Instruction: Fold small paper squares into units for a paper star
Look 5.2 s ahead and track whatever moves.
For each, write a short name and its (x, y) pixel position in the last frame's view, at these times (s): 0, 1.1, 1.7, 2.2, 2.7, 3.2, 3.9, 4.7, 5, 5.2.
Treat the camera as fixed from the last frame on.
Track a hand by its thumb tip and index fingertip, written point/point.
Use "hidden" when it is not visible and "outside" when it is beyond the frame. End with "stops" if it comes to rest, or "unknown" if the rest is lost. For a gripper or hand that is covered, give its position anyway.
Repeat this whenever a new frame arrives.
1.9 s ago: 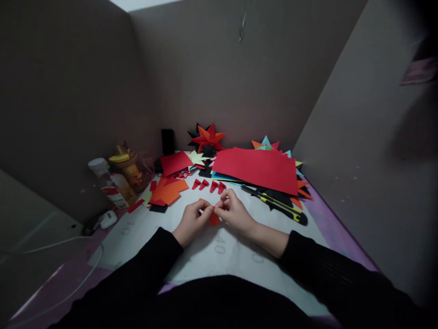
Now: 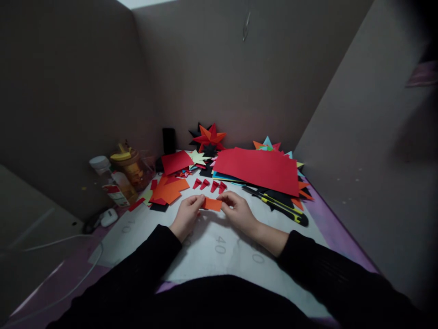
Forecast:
left hand: (206, 195)/(207, 203) (210, 201)/(208, 208) (207, 212)/(208, 209) (207, 223)/(214, 225) (206, 220)/(214, 220) (209, 221)/(216, 221) (211, 224)/(212, 223) (206, 214)/(209, 215) stops
right hand: (223, 205)/(218, 200) (222, 209)/(214, 207) (219, 215)/(218, 220) (220, 210)/(220, 215) (219, 208)/(219, 213) (218, 208)/(219, 213) (219, 209)/(222, 206) (219, 216)/(210, 217) stops

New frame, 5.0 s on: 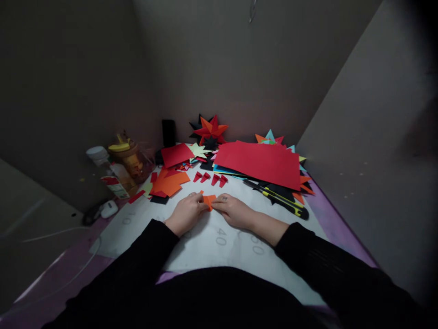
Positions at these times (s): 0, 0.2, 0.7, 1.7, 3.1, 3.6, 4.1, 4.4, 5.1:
left hand: (208, 209)/(208, 210) (208, 208)/(208, 209) (207, 206)/(206, 210) (208, 207)/(206, 208) (206, 201)/(204, 205) (206, 201)/(204, 205) (201, 200)/(200, 199) (201, 200)/(199, 199) (209, 196)/(207, 196)

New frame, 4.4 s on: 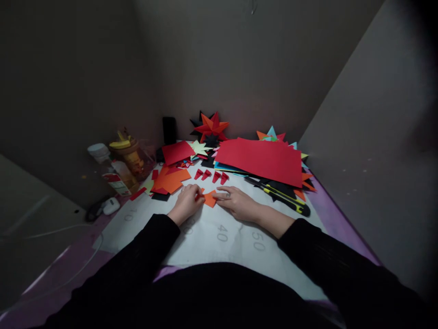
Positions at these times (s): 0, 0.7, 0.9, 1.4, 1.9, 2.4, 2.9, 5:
small orange paper square: (210, 198) (215, 192) (219, 195) (218, 197) (217, 198) (215, 199) (211, 193) (222, 196)
left hand: (202, 198)/(200, 197) (210, 194)/(208, 193) (215, 198)/(212, 196) (211, 194)/(210, 191) (209, 190)/(209, 195) (212, 197)/(211, 201) (203, 188)/(203, 195) (188, 158)/(183, 152)
right hand: (223, 205)/(216, 207) (221, 198)/(216, 184) (217, 198)/(215, 196) (223, 199)/(214, 196) (225, 199)/(214, 196) (215, 197)/(214, 202) (224, 186)/(225, 194) (222, 188)/(223, 193)

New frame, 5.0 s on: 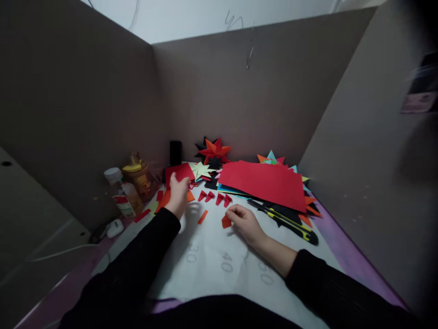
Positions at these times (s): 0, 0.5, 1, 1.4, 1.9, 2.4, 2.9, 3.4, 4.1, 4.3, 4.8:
small orange paper square: (227, 220) (227, 218) (225, 223) (220, 208) (226, 209) (226, 208) (226, 208) (227, 208) (227, 208) (227, 210) (227, 212)
left hand: (194, 181)/(189, 174) (223, 216)/(224, 219) (221, 214)/(221, 218) (213, 202)/(212, 207) (221, 213)/(222, 205) (219, 209)/(222, 205) (220, 208)/(222, 206) (220, 209)/(222, 206) (220, 209)/(222, 206) (220, 209)/(222, 208) (223, 213)/(218, 212)
right hand: (227, 212)/(228, 217) (227, 210)/(227, 215) (226, 216)/(226, 222) (230, 207)/(232, 206) (231, 212)/(230, 203) stops

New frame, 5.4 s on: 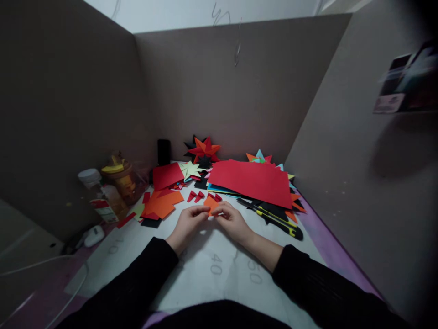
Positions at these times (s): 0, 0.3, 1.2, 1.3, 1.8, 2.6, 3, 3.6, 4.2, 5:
left hand: (209, 214)/(209, 209) (209, 215)/(211, 211) (212, 216)/(211, 215) (212, 216)/(211, 214) (212, 215)/(211, 213) (212, 213)/(210, 215) (212, 214)/(209, 216) (213, 213)/(203, 214) (216, 216)/(210, 222) (215, 215)/(211, 223)
right hand: (217, 216)/(212, 215) (215, 218)/(213, 218) (215, 213)/(217, 211) (215, 213)/(218, 212) (215, 210)/(219, 211) (215, 209)/(220, 211) (215, 209)/(220, 212) (217, 208)/(224, 208) (218, 210)/(224, 203) (213, 211)/(215, 215)

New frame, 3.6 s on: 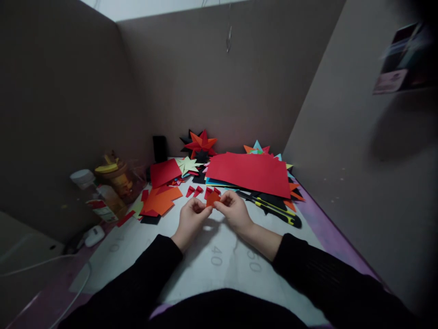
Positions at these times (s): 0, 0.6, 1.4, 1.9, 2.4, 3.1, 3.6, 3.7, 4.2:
small orange paper square: (213, 199) (213, 202) (211, 201) (215, 201) (208, 210) (210, 205) (210, 211) stops
left hand: (212, 207)/(202, 208) (214, 210)/(209, 216) (213, 209)/(210, 217) (206, 203)/(204, 202) (211, 210)/(206, 202) (208, 205)/(204, 197) (209, 216)/(214, 214) (210, 219)/(214, 216) (211, 215)/(211, 219)
right hand: (215, 202)/(222, 201) (216, 204)/(222, 196) (211, 205)/(213, 209) (215, 203)/(219, 201) (214, 215)/(210, 202) (214, 209)/(216, 199) (213, 213)/(214, 201) stops

